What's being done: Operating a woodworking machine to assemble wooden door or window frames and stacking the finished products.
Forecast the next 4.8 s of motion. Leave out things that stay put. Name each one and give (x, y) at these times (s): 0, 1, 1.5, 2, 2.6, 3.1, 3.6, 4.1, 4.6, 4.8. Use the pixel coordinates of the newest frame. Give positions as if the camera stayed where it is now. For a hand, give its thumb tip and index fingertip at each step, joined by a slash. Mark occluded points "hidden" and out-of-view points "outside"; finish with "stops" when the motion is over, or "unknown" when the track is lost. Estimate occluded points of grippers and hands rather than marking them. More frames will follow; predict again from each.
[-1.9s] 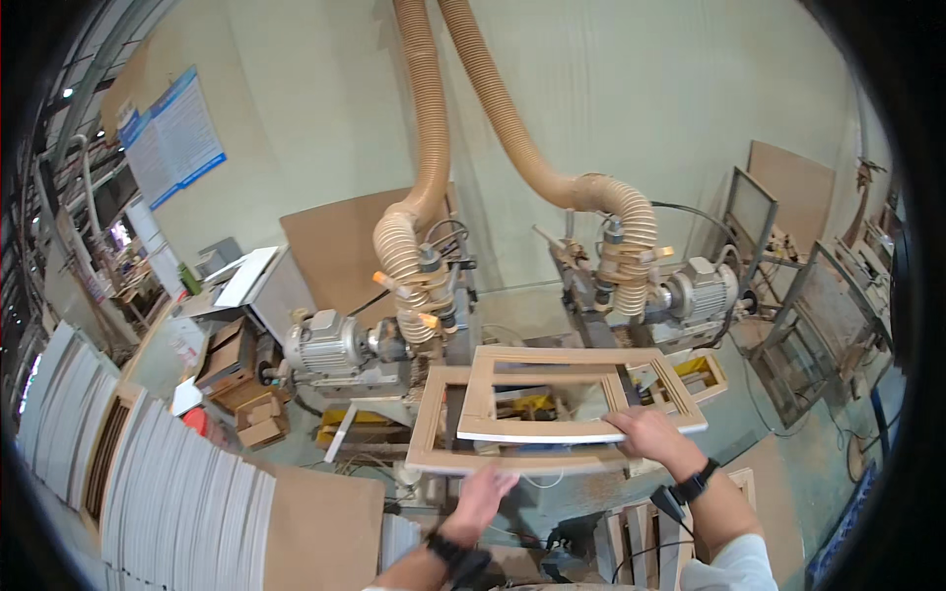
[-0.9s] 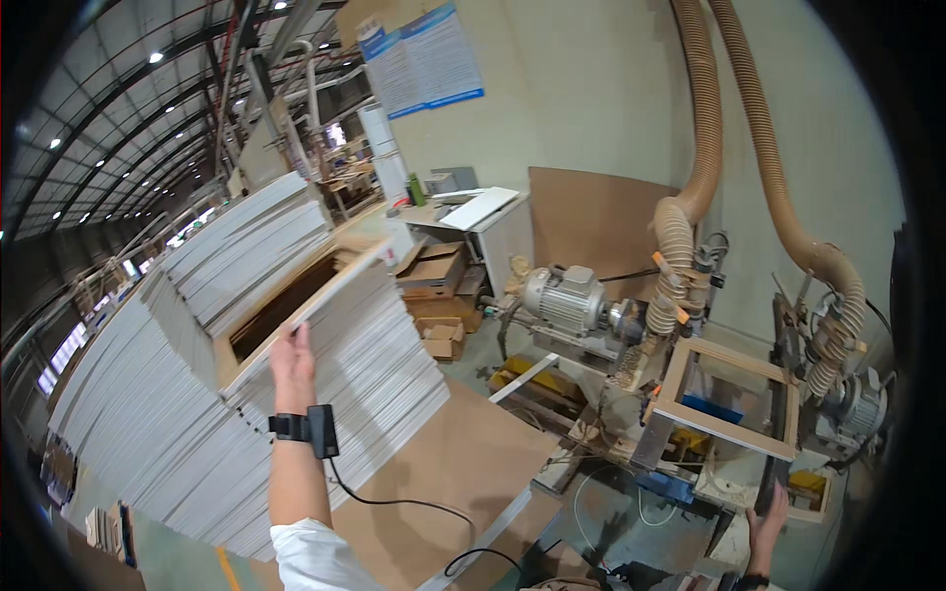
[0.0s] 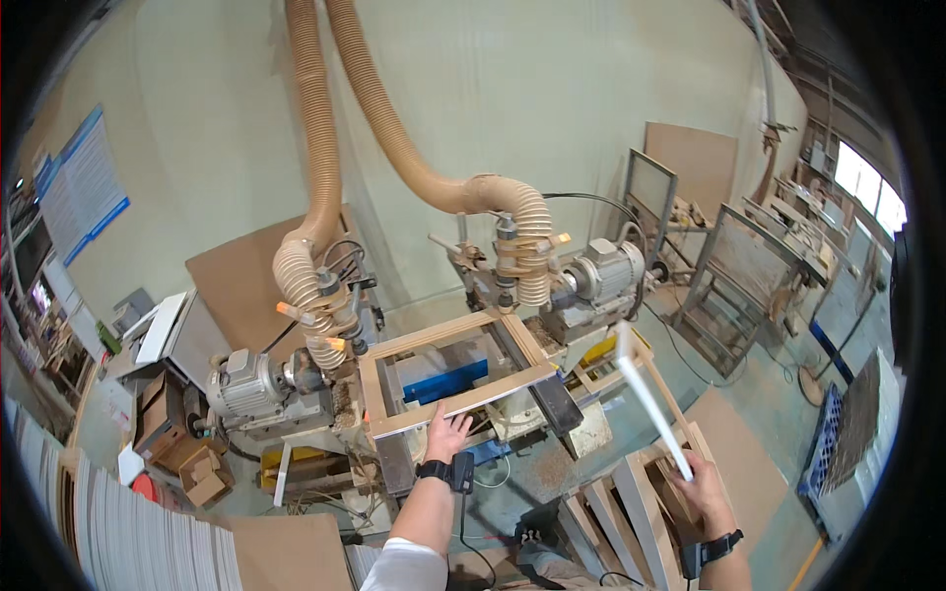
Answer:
wooden frame with white edge: (452, 371) (196, 562) hidden hidden hidden hidden hidden hidden hidden hidden
wooden frame with white edge: (659, 406) (452, 366) (461, 374) (461, 374) (450, 417) (285, 559) hidden (69, 502) stops
wooden frame with white edge: hidden hidden (697, 494) (696, 499) (510, 380) (452, 363) (460, 366) (460, 366) (446, 371) (457, 405)
wooden frame with white edge: hidden hidden hidden hidden hidden hidden hidden (689, 502) (632, 407) (542, 386)
left hand: (445, 403)/(455, 407) outside (107, 553)/(97, 551) (332, 468)/(349, 466) (453, 460)/(457, 454) outside unknown
right hand: (677, 476)/(678, 460) (487, 389)/(482, 385) (571, 467)/(574, 429) (662, 538)/(675, 526) (571, 421)/(555, 405) (485, 390)/(482, 388) (526, 427)/(516, 402) (648, 539)/(670, 524) (667, 460)/(663, 447) (583, 424)/(566, 411)

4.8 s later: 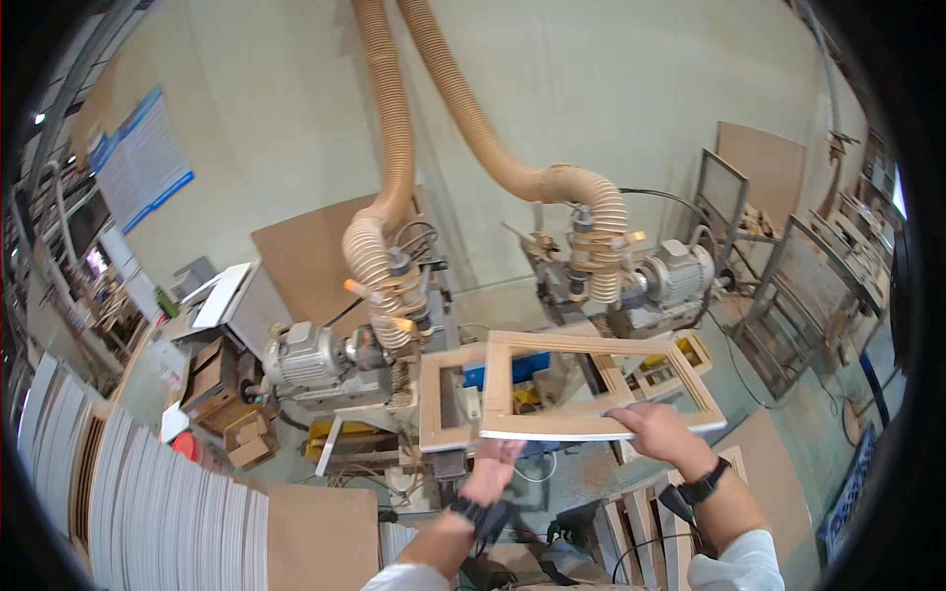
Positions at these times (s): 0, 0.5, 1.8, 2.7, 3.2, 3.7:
wooden frame with white edge: (510, 396) (346, 544) (116, 511) (84, 486) (88, 476) hidden
wooden frame with white edge: (597, 386) (508, 354) (520, 353) (516, 356) (518, 354) (499, 363)
wooden frame with white edge: hidden hidden hidden hidden (717, 524) (715, 417)
left hand: (496, 431)/(501, 426) outside outside/(138, 586) (95, 522)/(95, 515) (135, 509)/(149, 507) (490, 400)/(501, 405)
right hand: (635, 431)/(619, 416) (521, 388)/(516, 382) (532, 390)/(522, 384) (551, 418)/(539, 378) (672, 567)/(695, 548) (734, 501)/(736, 493)

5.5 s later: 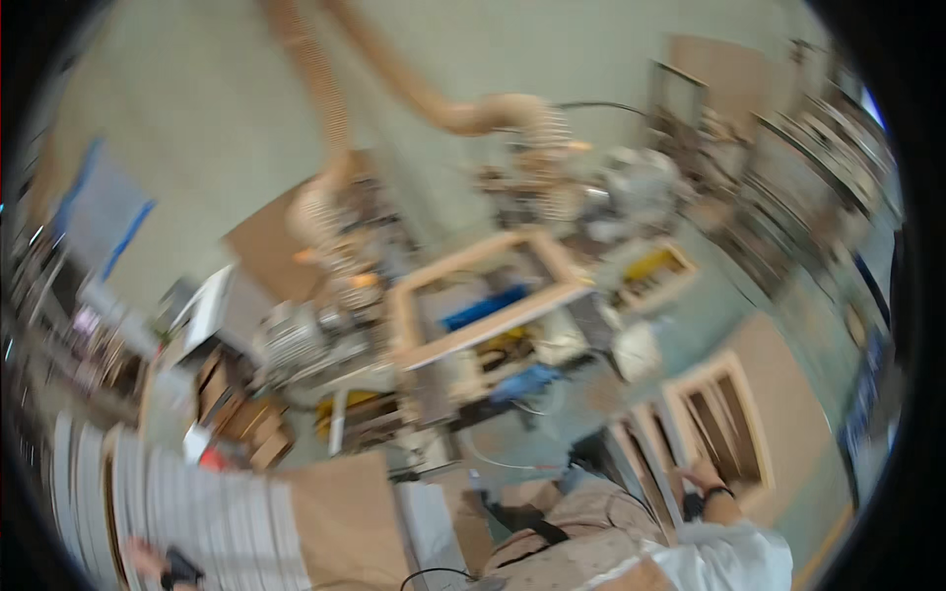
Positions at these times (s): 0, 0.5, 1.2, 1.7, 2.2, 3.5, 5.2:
wooden frame with white edge: (488, 295) (488, 295) (449, 446) (195, 503) (107, 516) (107, 516) hidden
wooden frame with white edge: (721, 431) (743, 382) (484, 309) (475, 296) (477, 295) (454, 440) (96, 508)
left hand: (124, 549)/(126, 542) (473, 346)/(487, 353) (446, 509)/(449, 495) (236, 574)/(224, 558) (115, 543)/(125, 537) (443, 497)/(449, 486) (474, 338)/(491, 342)
right hand: (666, 462)/(690, 440) (740, 424)/(742, 412) (507, 340)/(495, 334) (503, 320)/(491, 312) (638, 369)/(645, 337) (523, 338)/(516, 333) (730, 425)/(731, 419)

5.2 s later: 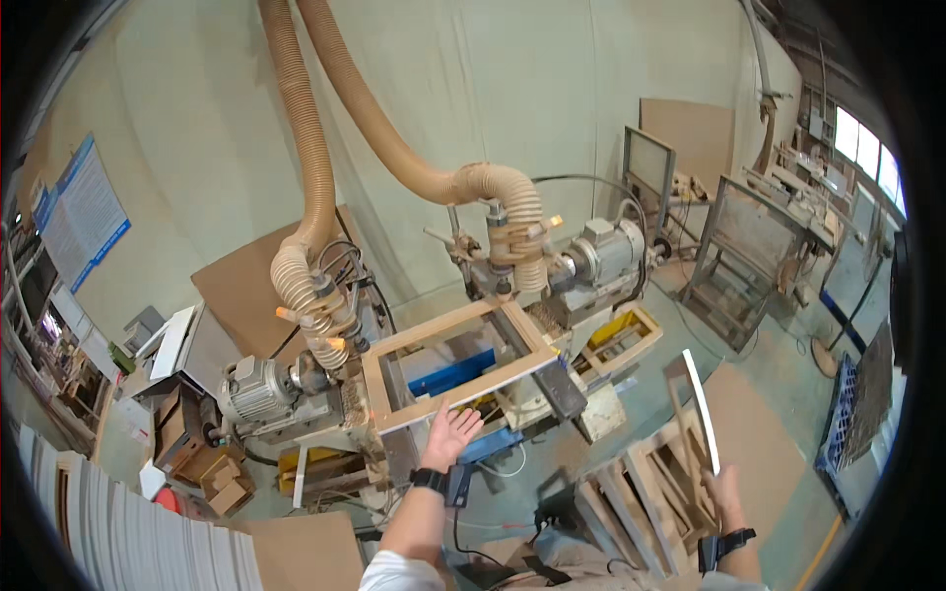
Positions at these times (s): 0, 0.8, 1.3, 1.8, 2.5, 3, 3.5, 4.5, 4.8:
wooden frame with white edge: (457, 361) (337, 547) hidden hidden hidden hidden hidden hidden hidden
wooden frame with white edge: (695, 428) (447, 360) (432, 368) (431, 364) (431, 364) (452, 367) (411, 510) hidden hidden
wooden frame with white edge: hidden hidden hidden hidden (670, 478) (664, 396) (453, 376) (453, 359) (453, 359)
left hand: (446, 403)/(462, 406) outside unknown
right hand: (705, 476)/(705, 470) (492, 379)/(490, 377) (487, 398)/(468, 369) (642, 430)/(646, 412) (653, 537)/(671, 523) (690, 461)/(692, 456) (503, 400)/(492, 394) (563, 411)/(556, 385) (660, 511)/(681, 495)

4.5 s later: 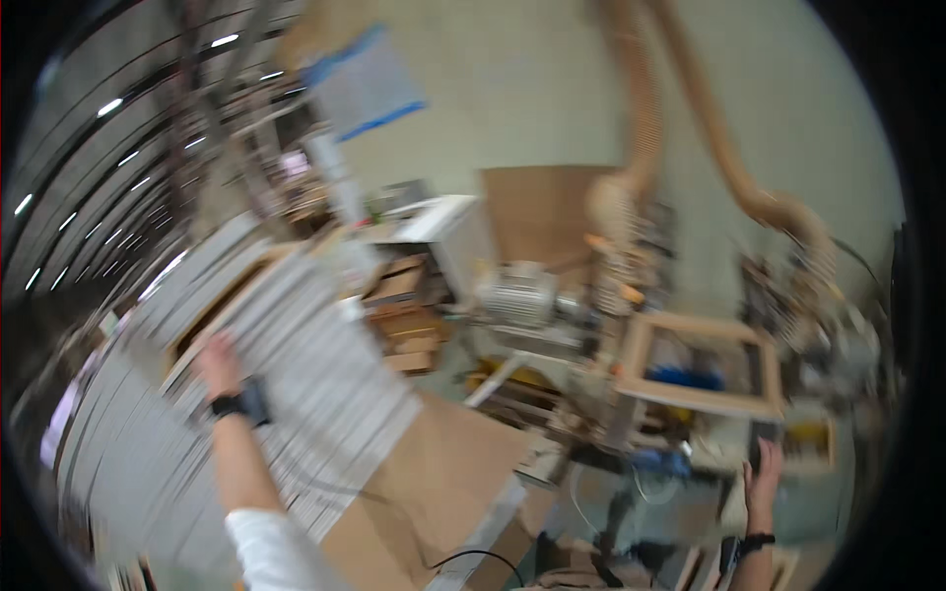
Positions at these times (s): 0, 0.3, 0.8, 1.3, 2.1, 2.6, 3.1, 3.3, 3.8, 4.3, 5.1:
wooden frame with white edge: (701, 363) (701, 363) (701, 363) (686, 407) (323, 328) (219, 300) (219, 300) (219, 300) (219, 300) (219, 300) hidden
wooden frame with white edge: hidden outside (777, 586) (745, 396) (697, 367) (702, 362) (702, 362) (700, 362) (647, 463) (401, 392) (211, 292)
wooden frame with white edge: hidden hidden hidden hidden hidden hidden (763, 577) (804, 537) (704, 389) (702, 364) (694, 360)
left hand: (227, 341)/(224, 337) (236, 332)/(251, 345) (678, 412)/(681, 421) (672, 462)/(678, 454) (292, 415)/(292, 393) (195, 338)/(214, 341) (659, 420)/(666, 432) (674, 384)/(676, 395) (596, 504)/(603, 495) (361, 480)/(357, 457) (250, 337)/(274, 349)
right hand: (751, 469)/(764, 442) outside outside (762, 455)/(759, 439) (722, 406)/(719, 385) (784, 521)/(798, 509) (753, 589)/(761, 584) (775, 587)/(775, 587) (729, 432)/(727, 424) (722, 400)/(720, 392) (726, 586)/(739, 582)

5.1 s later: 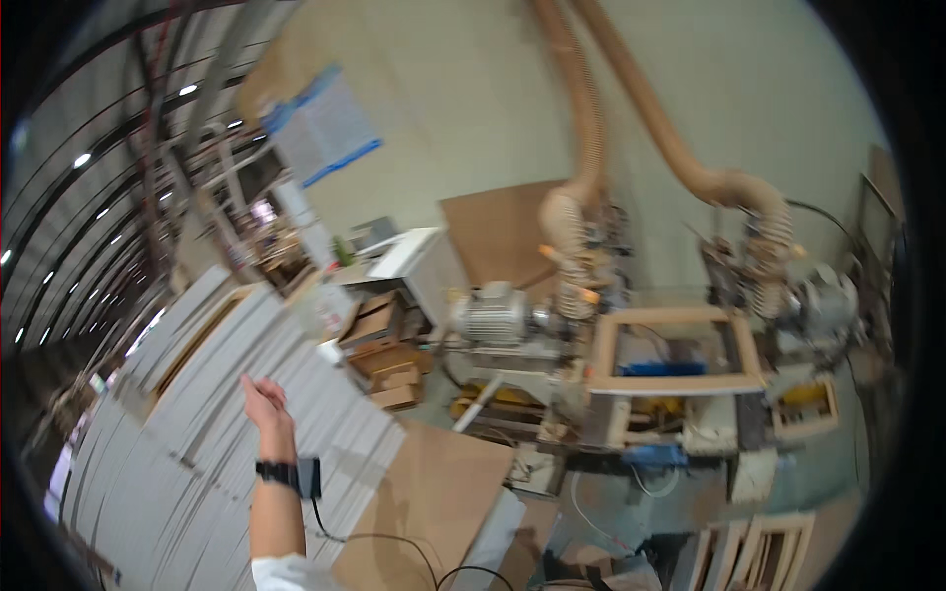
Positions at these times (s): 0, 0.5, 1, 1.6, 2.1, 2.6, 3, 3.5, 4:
wooden frame with white edge: (674, 350) (680, 356) (623, 459) (328, 374) (202, 332) stops
wooden frame with white edge: (774, 556) (802, 524) (690, 376) (674, 356) (678, 352) (678, 352) (679, 352) (584, 472) (359, 402)
wooden frame with white edge: hidden hidden hidden hidden hidden (777, 553) (818, 414) (713, 317) (648, 345)
left hand: (240, 376)/(262, 385) (652, 389)/(657, 397) (577, 498)/(585, 496) (285, 453)/(288, 440) (177, 374)/(197, 372) (591, 407)/(606, 416) (648, 380)/(653, 384) (519, 527)/(521, 522) (310, 487)/(310, 472)
right hand: (748, 564)/(760, 557) (780, 578)/(781, 576) (717, 414)/(712, 406) (706, 384)/(701, 376) (774, 500)/(790, 489) (752, 569)/(761, 564) (796, 519)/(803, 508) (684, 412)/(681, 406) (686, 388)/(681, 378)

